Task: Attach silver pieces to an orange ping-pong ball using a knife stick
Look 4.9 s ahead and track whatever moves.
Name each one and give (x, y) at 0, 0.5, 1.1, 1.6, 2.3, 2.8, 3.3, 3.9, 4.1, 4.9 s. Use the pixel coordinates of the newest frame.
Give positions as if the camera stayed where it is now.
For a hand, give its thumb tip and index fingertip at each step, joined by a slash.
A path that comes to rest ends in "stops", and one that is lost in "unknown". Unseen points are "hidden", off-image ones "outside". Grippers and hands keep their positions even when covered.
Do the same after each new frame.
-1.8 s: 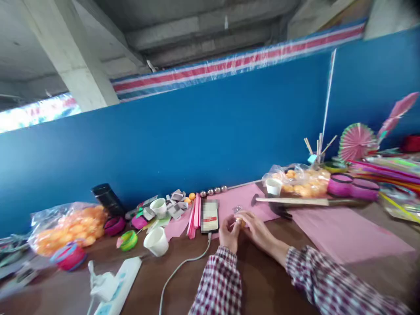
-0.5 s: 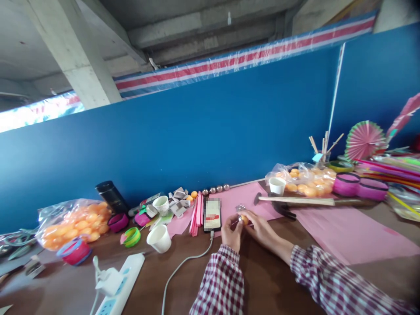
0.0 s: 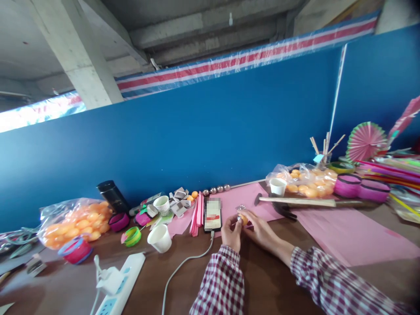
right hand: (244, 225)/(237, 212) (244, 223)/(238, 215) (246, 224)/(239, 215) (246, 224)/(239, 213) (248, 217)/(242, 211) (244, 220)/(241, 210) (242, 226)/(238, 212) stops

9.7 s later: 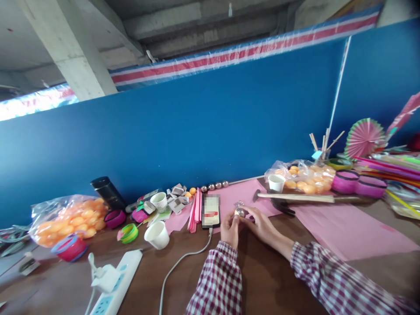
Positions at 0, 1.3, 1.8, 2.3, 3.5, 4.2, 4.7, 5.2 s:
small hammer with pale wooden handle: (293, 197) hidden hidden hidden (271, 228) stops

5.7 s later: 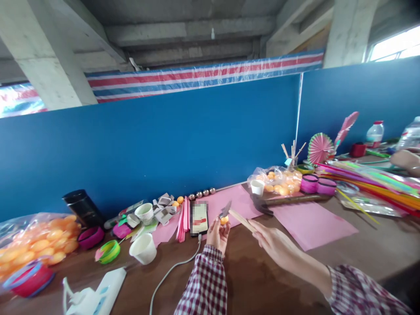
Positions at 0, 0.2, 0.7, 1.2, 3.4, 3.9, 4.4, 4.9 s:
small hammer with pale wooden handle: (254, 229) (255, 227) (257, 228) (255, 230) hidden (271, 200) stops

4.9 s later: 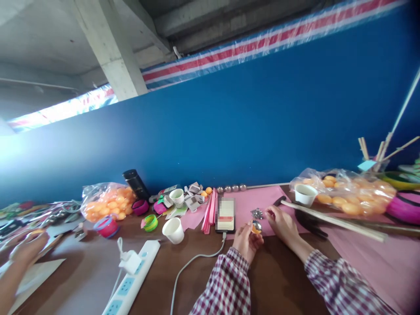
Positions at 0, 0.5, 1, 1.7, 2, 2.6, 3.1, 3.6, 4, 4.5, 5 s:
orange ping-pong ball with silver tacks: (257, 228) (257, 230) (258, 231) (248, 220) stops
left hand: (251, 220)/(253, 225) (252, 221)/(254, 226) (252, 221)/(254, 227) (245, 219)/(244, 217) (247, 221)/(243, 214) (248, 221)/(242, 214) (248, 221)/(242, 213) (244, 218)/(244, 216) (244, 218)/(243, 216) stops
right hand: (268, 213)/(267, 214) (269, 212)/(267, 214) (267, 213)/(267, 213) (260, 213)/(258, 214) (256, 214)/(256, 215) (255, 217)/(254, 218) (255, 219)/(255, 220) stops

